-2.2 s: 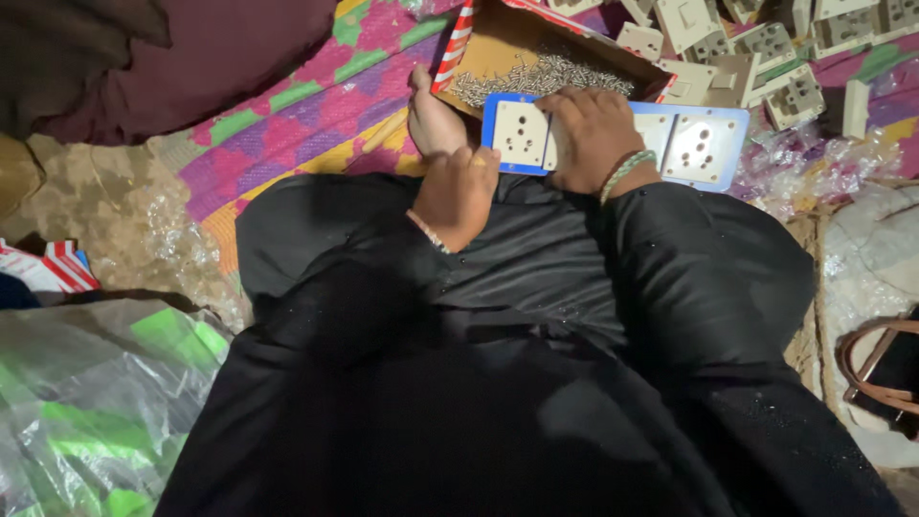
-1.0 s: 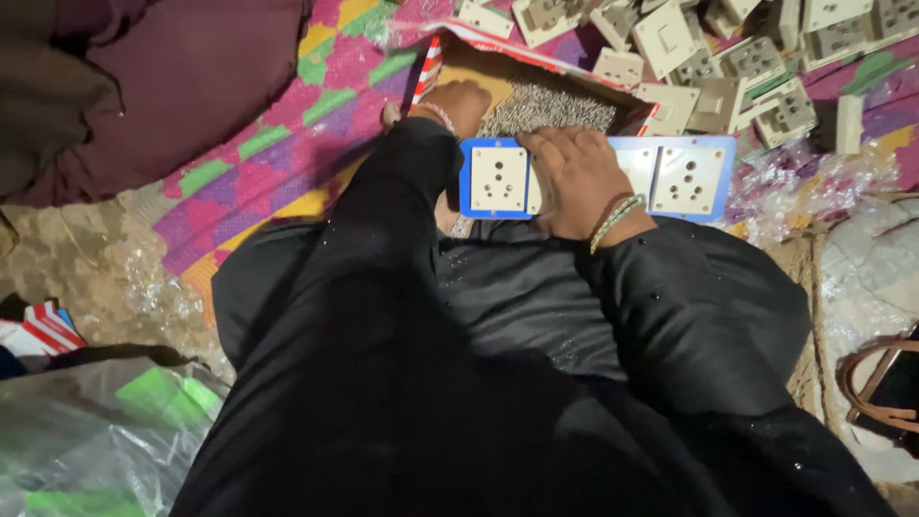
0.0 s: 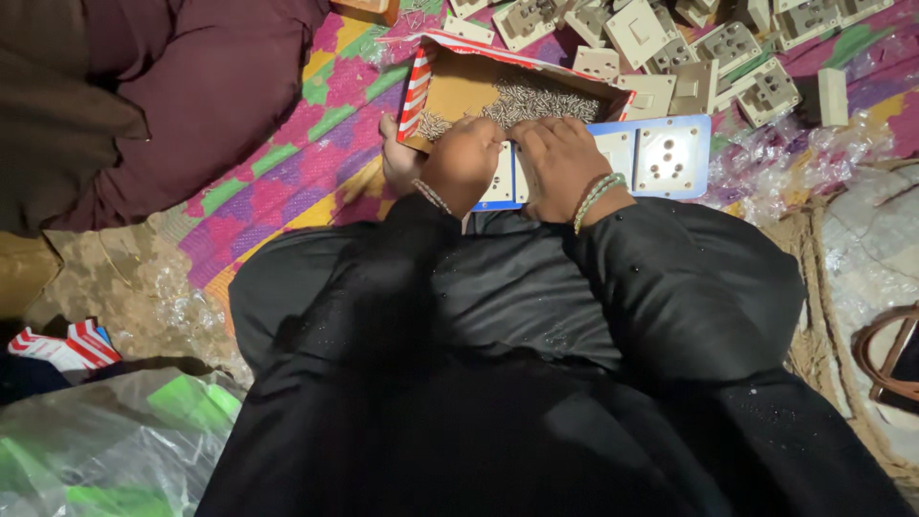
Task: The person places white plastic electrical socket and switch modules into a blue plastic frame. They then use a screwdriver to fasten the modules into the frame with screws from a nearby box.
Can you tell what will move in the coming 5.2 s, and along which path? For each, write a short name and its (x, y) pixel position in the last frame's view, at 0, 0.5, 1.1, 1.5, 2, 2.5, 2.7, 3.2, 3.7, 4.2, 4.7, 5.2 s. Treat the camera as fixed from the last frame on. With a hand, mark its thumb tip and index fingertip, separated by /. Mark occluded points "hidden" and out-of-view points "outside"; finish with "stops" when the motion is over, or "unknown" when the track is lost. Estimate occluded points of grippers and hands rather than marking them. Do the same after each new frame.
left hand: (497, 143)/(497, 142) (508, 167)/(510, 145) (463, 125)/(464, 116) (457, 122)/(460, 122) (488, 176)/(488, 170) (500, 197)/(496, 196) (504, 199)/(497, 196) (466, 165)/(471, 158) (473, 120)/(476, 108) (455, 133)/(458, 127) (483, 135)/(484, 123) (517, 153)/(513, 146)
right hand: (529, 207)/(515, 135) (527, 207)/(511, 126) (530, 207)/(512, 126) (530, 202)/(511, 125) (532, 203)/(516, 120) (539, 209)/(523, 117) (540, 210)/(524, 118) (539, 209)/(524, 117) (543, 211)/(528, 116) (541, 209)/(525, 114) (540, 209)/(524, 120) (544, 199)/(527, 121)

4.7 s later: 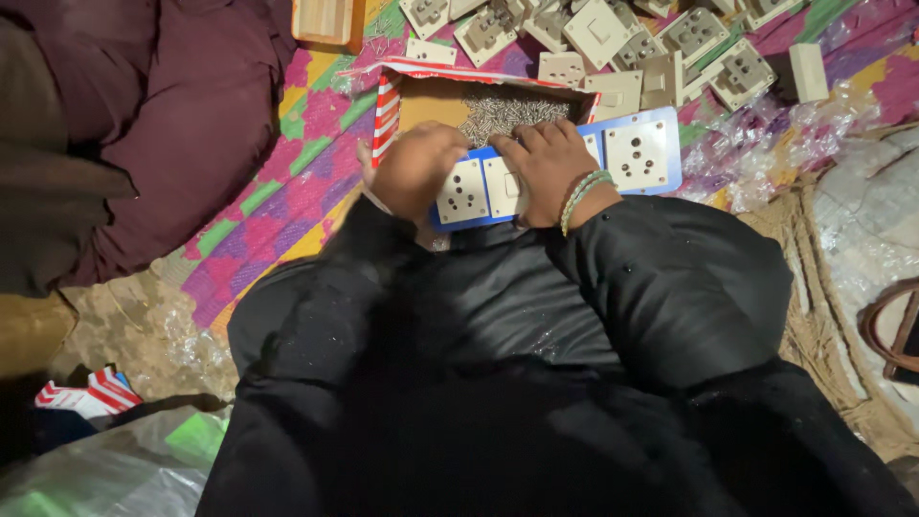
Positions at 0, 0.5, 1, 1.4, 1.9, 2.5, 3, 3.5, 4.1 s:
left hand: (457, 157)/(457, 144) (491, 171)/(487, 164) (495, 198)/(492, 160) (498, 203)/(493, 166) (499, 202)/(493, 167) (500, 204)/(496, 163) (494, 192)/(496, 175) (482, 175)/(483, 161) (490, 172)/(486, 167)
right hand: (522, 222)/(495, 137) (526, 212)/(498, 139) (524, 218)/(497, 141) (526, 231)/(491, 145) (520, 232)/(490, 144) (520, 230)/(500, 143) (523, 225)/(518, 150) stops

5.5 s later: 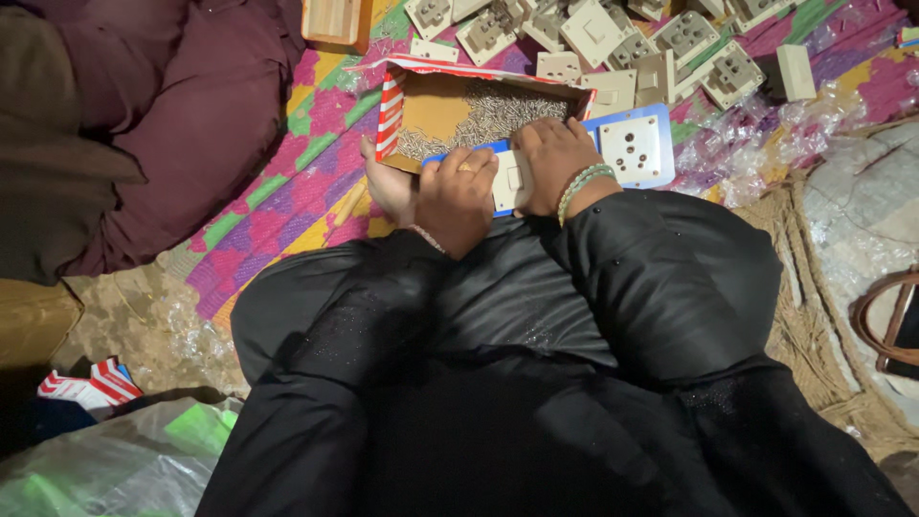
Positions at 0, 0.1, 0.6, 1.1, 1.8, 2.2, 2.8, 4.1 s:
left hand: (490, 188)/(494, 158) (490, 182)/(492, 158) (479, 145)/(479, 140) (474, 132)/(481, 109) (448, 127)/(442, 126) (471, 156)/(478, 146) (503, 164)/(496, 162) (441, 130)/(440, 117)
right hand: (520, 210)/(518, 137) (521, 213)/(519, 139) (552, 177)/(562, 92) (635, 123)/(661, 102) (640, 112)/(659, 109) (640, 109)/(655, 108) (627, 116)/(647, 117) (628, 122)/(648, 125)

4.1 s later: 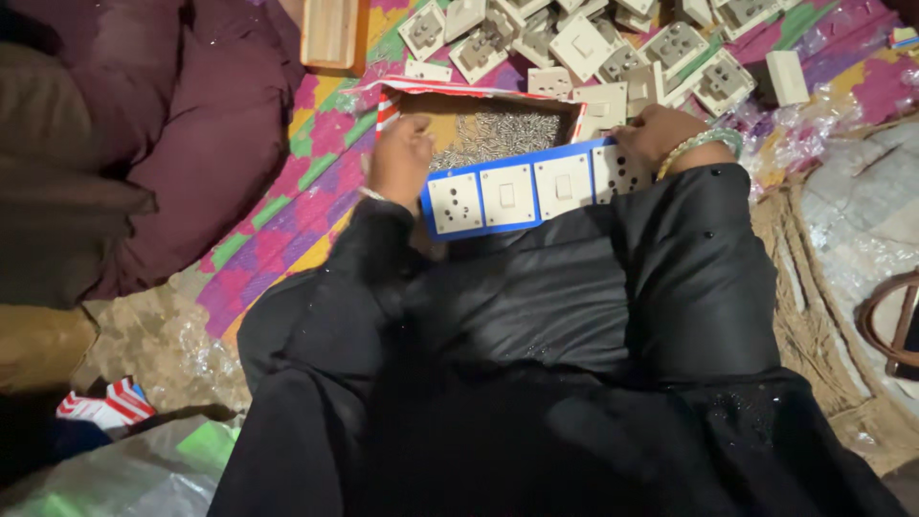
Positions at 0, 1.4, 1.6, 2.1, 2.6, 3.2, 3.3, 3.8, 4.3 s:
blue frame with white sockets and switches: (536, 190) (537, 190) (527, 191) (531, 193) (531, 191) (526, 205) (528, 207) (527, 201) (526, 200)
left hand: (434, 149)/(433, 136) (476, 225)/(474, 218) (482, 230)/(481, 225) (495, 235)/(496, 227) (482, 235)/(489, 216) (478, 149)/(494, 136) (475, 150)/(488, 144) (465, 138)/(464, 135) (520, 180)/(517, 176)
right hand: (618, 133)/(641, 135) (623, 149)/(648, 125) (623, 162)/(650, 130) (619, 174)/(649, 131) (622, 168)/(650, 127) (610, 151)/(635, 142) stops

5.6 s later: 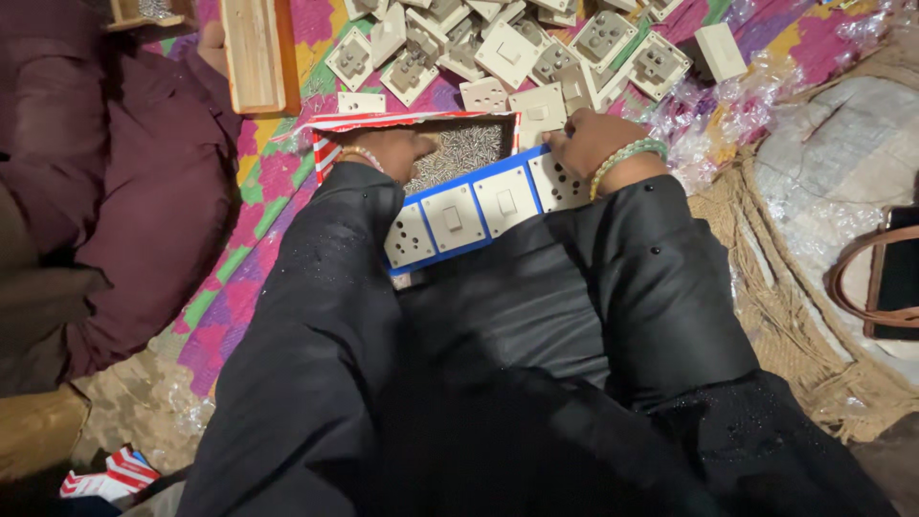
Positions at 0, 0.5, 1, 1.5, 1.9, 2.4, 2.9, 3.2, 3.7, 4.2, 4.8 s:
left hand: (412, 170)/(428, 148) (386, 155)/(391, 146) (463, 229)/(461, 224) (479, 247)/(473, 246) (476, 266)/(479, 242) (383, 174)/(373, 161) (378, 178)/(373, 178) (376, 176)/(375, 174) (468, 181)/(468, 177) (489, 215)/(482, 183) (502, 230)/(484, 186)
right hand: (549, 137)/(579, 131) (544, 138)/(575, 126) (546, 139)/(577, 126) (549, 142)/(580, 127) (549, 141)/(580, 126) (549, 131)/(579, 126) (544, 135)/(571, 129) (545, 133)/(571, 126) (540, 141)/(572, 127) (540, 157)/(572, 128) (543, 158)/(576, 130)

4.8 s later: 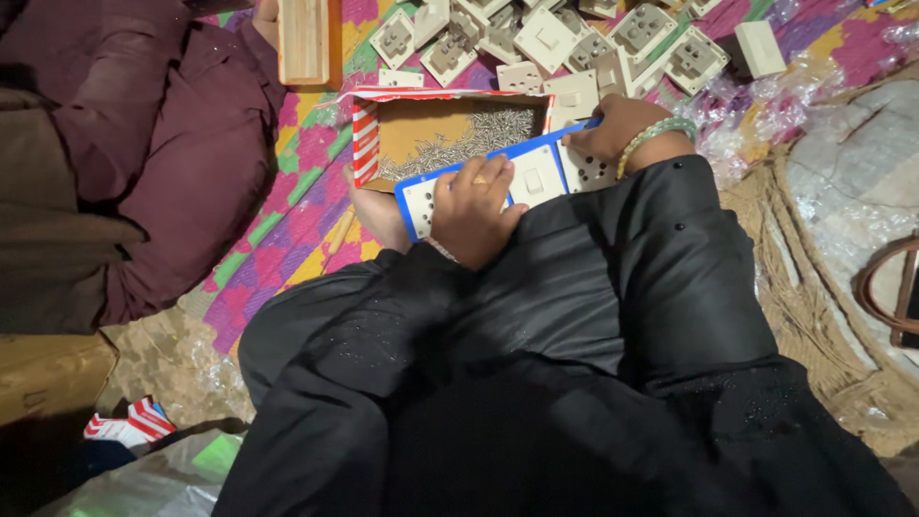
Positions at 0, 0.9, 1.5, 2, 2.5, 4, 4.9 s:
left hand: (526, 208)/(511, 163) (525, 214)/(514, 164) (527, 213)/(518, 163) (509, 177)/(508, 146) (515, 171)/(509, 157) (522, 169)/(520, 157) (507, 159)/(507, 153)
right hand: (571, 145)/(606, 122) (550, 159)/(553, 136) (558, 157)/(560, 141) (563, 154)/(561, 143) (562, 155)/(561, 146) (569, 160)/(565, 147) (560, 169)/(561, 153)

